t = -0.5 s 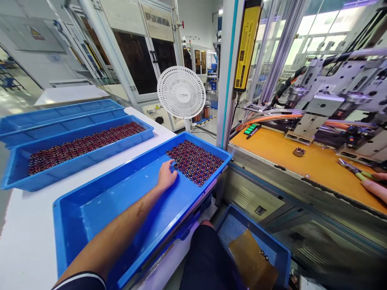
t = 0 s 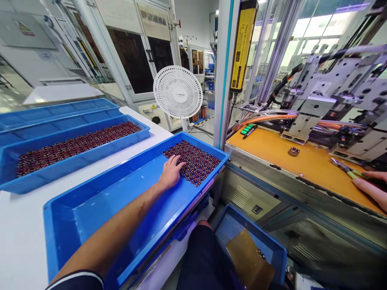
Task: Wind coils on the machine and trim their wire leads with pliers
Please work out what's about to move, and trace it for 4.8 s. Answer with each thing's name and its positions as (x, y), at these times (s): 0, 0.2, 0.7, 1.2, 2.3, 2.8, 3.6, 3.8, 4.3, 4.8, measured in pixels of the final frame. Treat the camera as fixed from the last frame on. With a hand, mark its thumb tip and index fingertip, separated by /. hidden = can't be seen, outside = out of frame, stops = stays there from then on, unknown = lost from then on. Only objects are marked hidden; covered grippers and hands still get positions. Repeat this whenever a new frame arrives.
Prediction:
copper-wound stator coil: (293, 151) (293, 151) (293, 151) (293, 151) outside outside outside outside outside hidden
left hand: (177, 170)/(186, 163) (182, 168)/(192, 162) (199, 164)/(199, 157) (255, 158)/(253, 148) unknown

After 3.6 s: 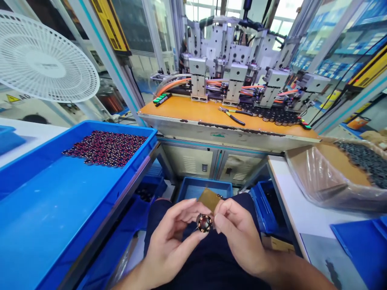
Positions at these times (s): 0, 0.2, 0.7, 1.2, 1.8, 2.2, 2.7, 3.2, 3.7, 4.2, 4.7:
copper-wound stator coil: (204, 223) (205, 224) (207, 230) (215, 243) (217, 239) (213, 239) (207, 243) (206, 248) (205, 251) (206, 246) (210, 235)
left hand: (201, 232)/(197, 201) (203, 233)/(203, 219) (206, 240)/(210, 216) (216, 253)/(221, 237) (219, 253)/(223, 231) (214, 252)/(219, 229) (207, 267)/(212, 232) (206, 275)/(213, 240) (197, 280)/(212, 246) (208, 273)/(213, 239) (209, 246)/(216, 227)
right hand: (215, 216)/(220, 226) (219, 219)/(221, 226) (220, 221)/(226, 229) (226, 224)/(224, 211) (223, 225)/(229, 230) (219, 229)/(221, 239) (219, 236)/(220, 246) (219, 255)/(224, 265) (217, 257)/(213, 250) (220, 242)/(214, 245) (225, 238)/(220, 244)

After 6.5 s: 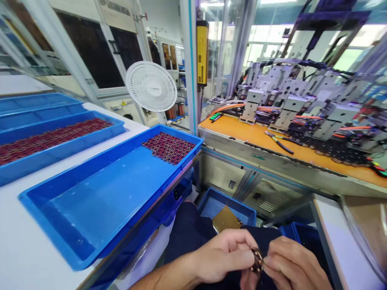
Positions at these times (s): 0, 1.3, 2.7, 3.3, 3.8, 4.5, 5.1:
copper-wound stator coil: (256, 261) (256, 241) (260, 232) (254, 228) (258, 232) (260, 232) (261, 234)
left hand: (250, 254)/(254, 257) (250, 258)/(236, 243) (258, 239)/(257, 231) (254, 241)/(256, 230) (246, 221)/(249, 220) (261, 242)/(266, 226) (258, 243)/(265, 232)
right hand: (272, 261)/(263, 264) (278, 244)/(268, 247) (275, 237)/(271, 243) (261, 237)/(265, 248) (259, 243)/(256, 231) (268, 247)/(266, 240) (274, 244)/(270, 246)

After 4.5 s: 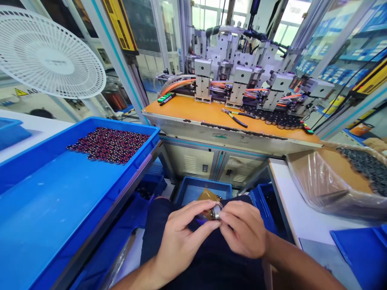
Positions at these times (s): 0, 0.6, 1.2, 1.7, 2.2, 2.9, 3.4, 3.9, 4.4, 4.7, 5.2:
green and black cutting pliers: (235, 117) (235, 117) (235, 117) (231, 112) (235, 122) (219, 227) (216, 228) (216, 227) (217, 221) (223, 230) (218, 235)
copper-wound stator coil: (215, 213) (214, 215) (210, 213) (189, 202) (172, 194) (189, 198) (189, 198) (188, 199) (189, 200) (191, 206) (190, 209)
left hand: (217, 221)/(219, 205) (214, 223)/(217, 212) (205, 221)/(214, 212) (187, 212)/(192, 207) (172, 202)/(174, 197) (187, 207)/(192, 201) (187, 208)/(193, 201) (187, 209)/(193, 203) (187, 210)/(192, 205) (187, 216)/(178, 210) (185, 220)/(174, 214)
right hand: (223, 223)/(219, 218) (225, 221)/(221, 223) (220, 218)/(217, 216) (226, 121)/(230, 114) (231, 127)/(241, 126) (225, 249)/(216, 213) (221, 250)/(210, 213) (216, 245)/(204, 213) (218, 241)/(204, 219) (227, 252)/(211, 218) (227, 263)/(206, 222)

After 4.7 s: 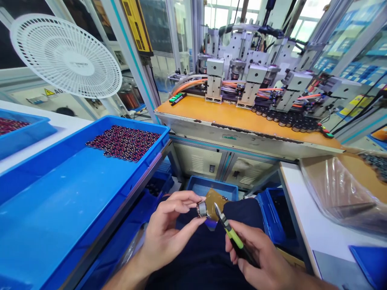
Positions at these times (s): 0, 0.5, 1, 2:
green and black cutting pliers: (233, 236) (227, 242) (224, 240) (228, 228)
right hand: (237, 260)/(221, 223) (238, 272)/(217, 227) (229, 270)/(214, 225) (228, 252)/(215, 218)

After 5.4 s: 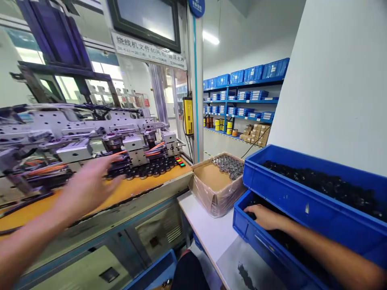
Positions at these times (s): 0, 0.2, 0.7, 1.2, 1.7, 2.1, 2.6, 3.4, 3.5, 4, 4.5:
bare steel stator core: hidden hidden (220, 164) (192, 212) (193, 247) (207, 247) (207, 249) (209, 256) stops
black plastic end cap: hidden hidden hidden hidden (207, 244) (212, 245) (211, 248) (214, 259) (214, 258) (214, 257) (212, 256)
right hand: (251, 223)/(244, 214) (257, 220)/(251, 219) (255, 220)/(254, 226) (253, 216)/(255, 227) (212, 246)/(208, 245) (214, 253)/(212, 252) (215, 251)/(212, 243) (218, 264)/(214, 251) (219, 265)/(214, 252) (216, 262)/(212, 249) (215, 262)/(210, 249)

